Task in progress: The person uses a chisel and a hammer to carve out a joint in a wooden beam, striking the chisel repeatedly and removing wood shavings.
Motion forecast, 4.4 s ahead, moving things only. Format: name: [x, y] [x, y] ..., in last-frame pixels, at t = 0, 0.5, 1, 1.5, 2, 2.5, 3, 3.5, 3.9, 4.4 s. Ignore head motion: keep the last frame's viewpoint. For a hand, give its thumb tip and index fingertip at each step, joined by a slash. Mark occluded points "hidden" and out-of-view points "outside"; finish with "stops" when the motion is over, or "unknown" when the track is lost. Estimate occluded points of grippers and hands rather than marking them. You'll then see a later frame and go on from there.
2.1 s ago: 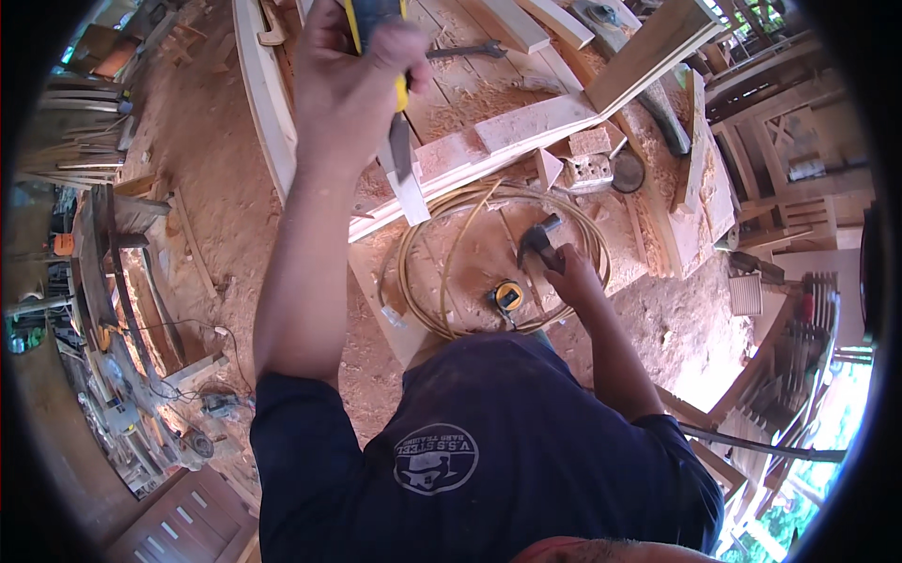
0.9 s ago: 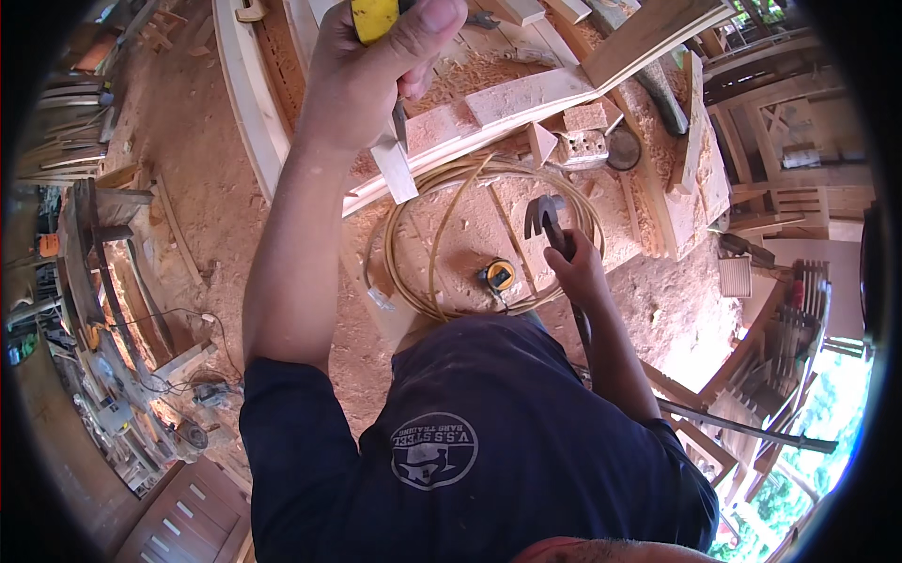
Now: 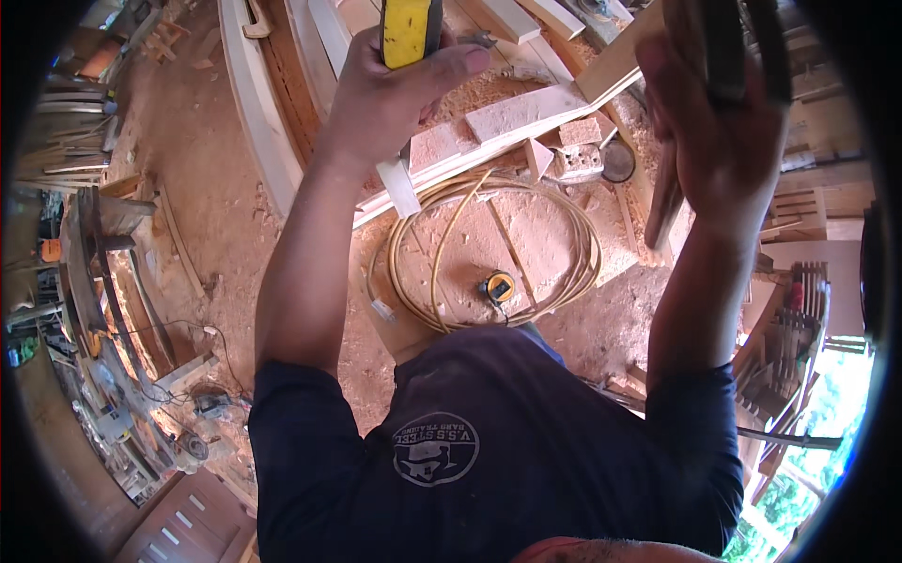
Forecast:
yellow and black handled chisel: [406, 63] [397, 62] [394, 41] [399, 52] [432, 71] [439, 63] [257, 177] [525, 335] [563, 306] [583, 332]
claw hammer: [693, 113] outside [580, 7] [585, 13] outside [491, 40] [571, 186] [574, 256] stops
curved wooden piece with tenon: [393, 180] [393, 180] [393, 180] [393, 180] [393, 180] [393, 180] [393, 180] [393, 180] [393, 180] [392, 65]
left hand: [479, 62]/[450, 60] [463, 62]/[441, 56] [475, 47]/[447, 44] [465, 59]/[446, 55] [494, 93]/[479, 83] [475, 102]/[461, 93] [303, 189]/[279, 161] [541, 349]/[536, 331] [523, 333]/[558, 331] [372, 123]/[404, 121]
right hand: [636, 72]/[640, 16] outside [581, 27]/outside [561, 36]/outside [552, 8]/outside [533, 49]/outside [563, 201]/[566, 165] [538, 233]/[540, 239] [564, 282]/[544, 284] [566, 334]/[566, 327]

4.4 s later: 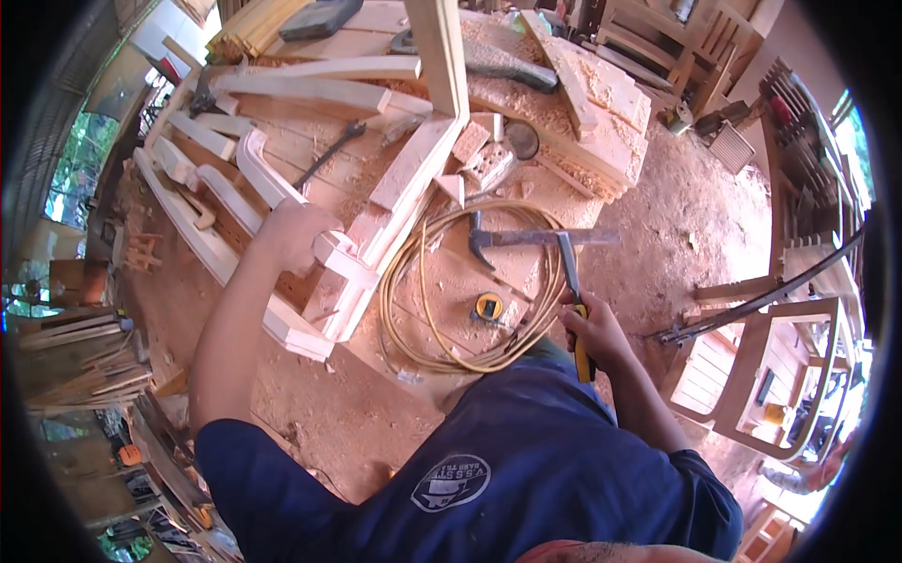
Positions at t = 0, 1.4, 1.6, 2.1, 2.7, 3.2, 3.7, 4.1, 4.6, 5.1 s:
yellow and black handled chisel: [576, 300] [493, 273] [463, 218] [443, 203] [444, 181] [443, 184] [443, 188] [445, 168] stops
curved wooden piece with tenon: [289, 204] [326, 148] [331, 143] [338, 138] [338, 141] [340, 138] [393, 118] stops
left hand: [310, 247]/[331, 232] [436, 142]/[431, 105] [445, 145]/[436, 110] [440, 142]/[429, 107] [441, 142]/[431, 109] [442, 143]/[432, 109] [437, 155]/[441, 126] [450, 252]/[458, 232] [451, 243]/[448, 217] [447, 242]/[445, 222]
right hand: [560, 311]/[561, 305] [481, 306]/[499, 286] [446, 253]/[468, 234] [431, 233]/[449, 222] [431, 213]/[454, 201] [426, 217]/[449, 207] [429, 223]/[451, 198] [423, 246]/[420, 245] [428, 259]/[426, 246] [421, 249]/[418, 243]

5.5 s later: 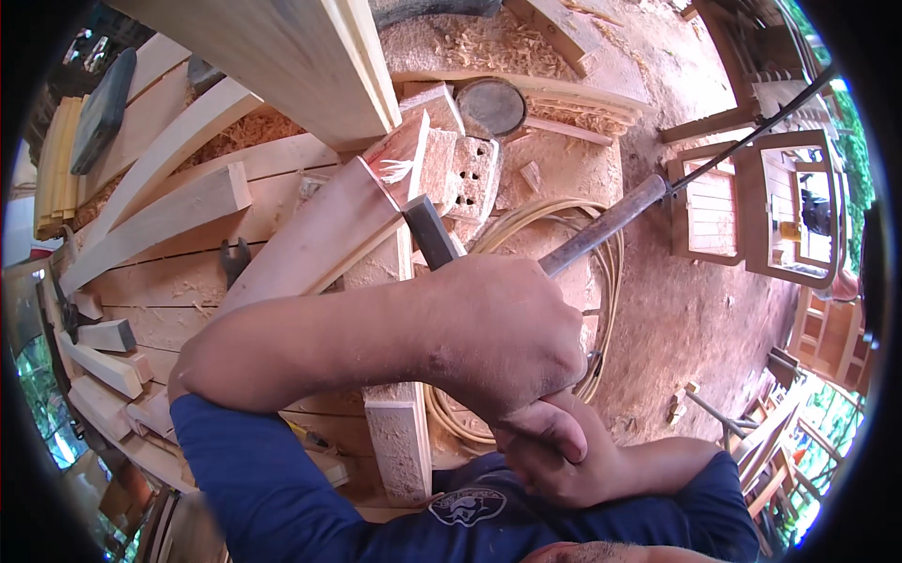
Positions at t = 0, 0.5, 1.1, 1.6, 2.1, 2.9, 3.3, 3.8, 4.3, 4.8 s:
yellow and black handled chisel: [444, 255] [437, 240] [479, 310] [441, 228] [445, 249] [442, 242] [439, 227] [426, 193] [424, 182] [427, 173]
left hand: [569, 438]/[509, 369] [567, 416]/[508, 349] [557, 395]/[512, 335] [582, 369]/[534, 316] [584, 410]/[543, 334] [590, 387]/[527, 342] [585, 391]/[517, 352] [576, 345]/[511, 313] [572, 332]/[514, 306] [581, 325]/[522, 304]
right hand: [508, 444]/[504, 443] [500, 415]/[504, 423] [599, 478]/[603, 359] [540, 409]/[596, 332] [514, 417]/[498, 396] [508, 422]/[494, 403] [510, 419]/[497, 399] [495, 393]/[484, 376] [497, 388]/[487, 365] [498, 381]/[485, 352]

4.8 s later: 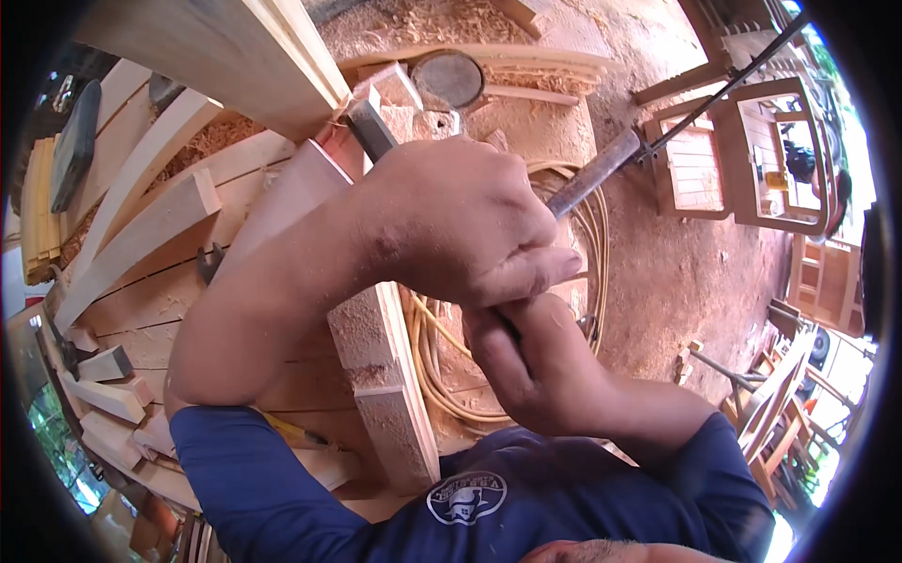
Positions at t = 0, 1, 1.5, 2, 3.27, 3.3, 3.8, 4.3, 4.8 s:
yellow and black handled chisel: [382, 148] [371, 172] [391, 194] [398, 190] [377, 170] [386, 181] [445, 135] [430, 220] [428, 240]
left hand: [562, 284]/[497, 269] [566, 294]/[504, 284] [567, 296]/[507, 284] [554, 296]/[505, 281] [542, 276]/[498, 262] [546, 286]/[501, 270] [567, 260]/[525, 241] [577, 345]/[522, 311] [569, 363]/[520, 322]
right hand: [484, 354]/[467, 325] [494, 366]/[476, 341] [497, 361]/[480, 340] [489, 358]/[475, 338] [490, 349]/[474, 328] [492, 353]/[475, 330] [504, 306]/[496, 306] [533, 380]/[529, 384] [530, 409]/[522, 411]

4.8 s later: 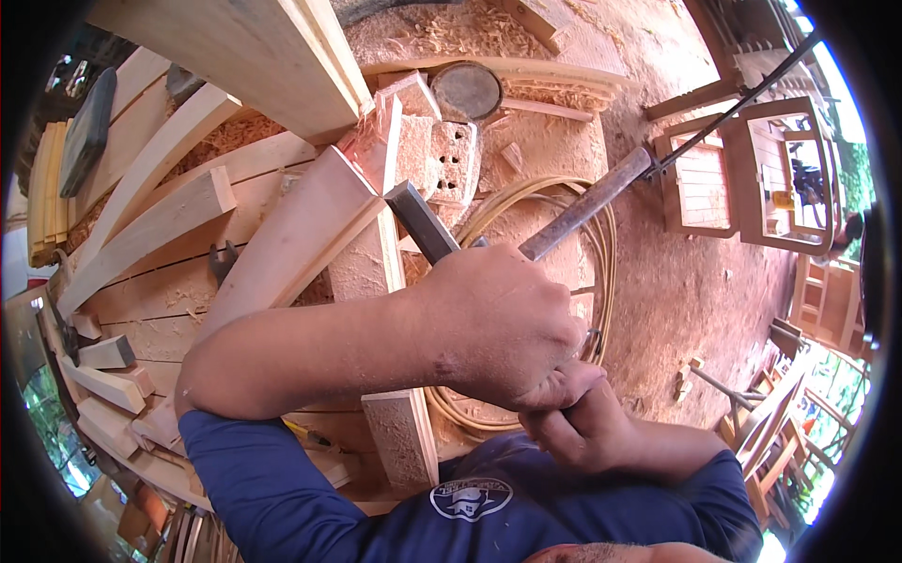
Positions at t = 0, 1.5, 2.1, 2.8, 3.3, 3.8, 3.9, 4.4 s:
yellow and black handled chisel: [441, 251] [432, 231] [514, 226] [642, 330] [615, 381] [609, 375] [600, 372] [658, 336]
curved wooden piece with tenon: [279, 251] [279, 251] [279, 251] [267, 352] [297, 363] [312, 340] stops
left hand: [574, 376]/[528, 334] [572, 348]/[511, 321] [542, 264]/[524, 248] [334, 352]/[344, 298] [331, 341]/[307, 306] [297, 299]/[274, 311] [296, 301]/[273, 312] [292, 298]/[267, 308]
right hand: [533, 418]/[526, 420] [520, 397]/[510, 400] [532, 333]/[534, 272] [641, 388]/[643, 345] [636, 413]/[635, 374] [641, 400]/[626, 368] [635, 397]/[618, 364] [654, 399]/[642, 352]

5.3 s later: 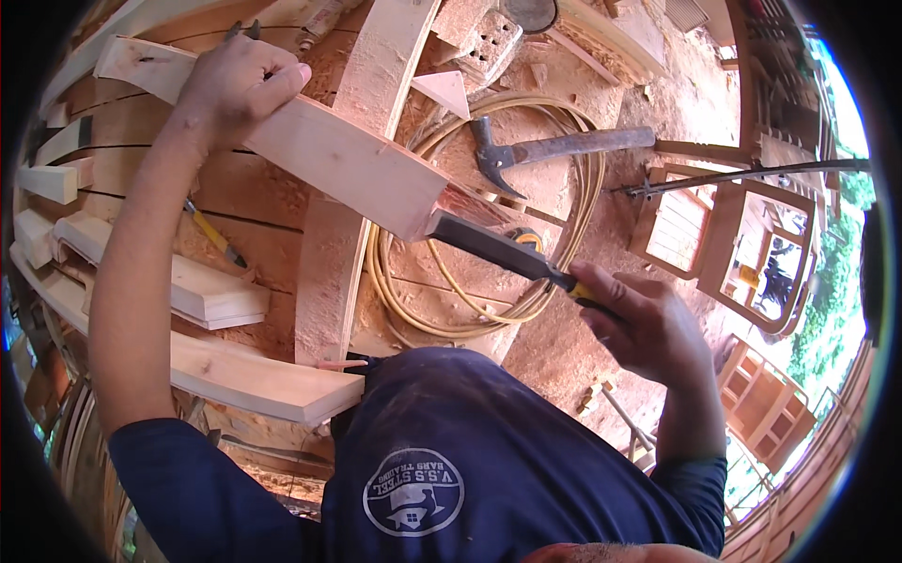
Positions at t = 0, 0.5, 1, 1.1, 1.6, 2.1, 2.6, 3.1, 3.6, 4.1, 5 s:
yellow and black handled chisel: [552, 274] [558, 284] [546, 283] [538, 288] [538, 316] [542, 366] [497, 400] [484, 396] [483, 385] [470, 373] [497, 371]
curved wooden piece with tenon: [293, 132] [297, 133] [297, 131] [284, 131] [259, 112] [277, 125] [281, 94] [247, 100] [228, 84] [220, 88] [200, 104]
left hand: [299, 74]/[260, 88] [300, 75]/[260, 88] [304, 72]/[267, 88] [298, 73]/[263, 90] [308, 67]/[275, 88] [327, 119]/[322, 76] [360, 69]/[329, 60] [368, 97]/[340, 65] [374, 116]/[354, 58] [385, 125]/[363, 58] [355, 161]/[357, 64]
right hand: [591, 317]/[579, 266] [594, 328]/[584, 275] [572, 328]/[563, 273] [584, 345]/[570, 285] [536, 372]/[553, 324] [512, 413]/[535, 383] [464, 443]/[492, 413] [451, 442]/[479, 412] [448, 431]/[479, 402] [435, 423]/[469, 393] [465, 406]/[486, 382]

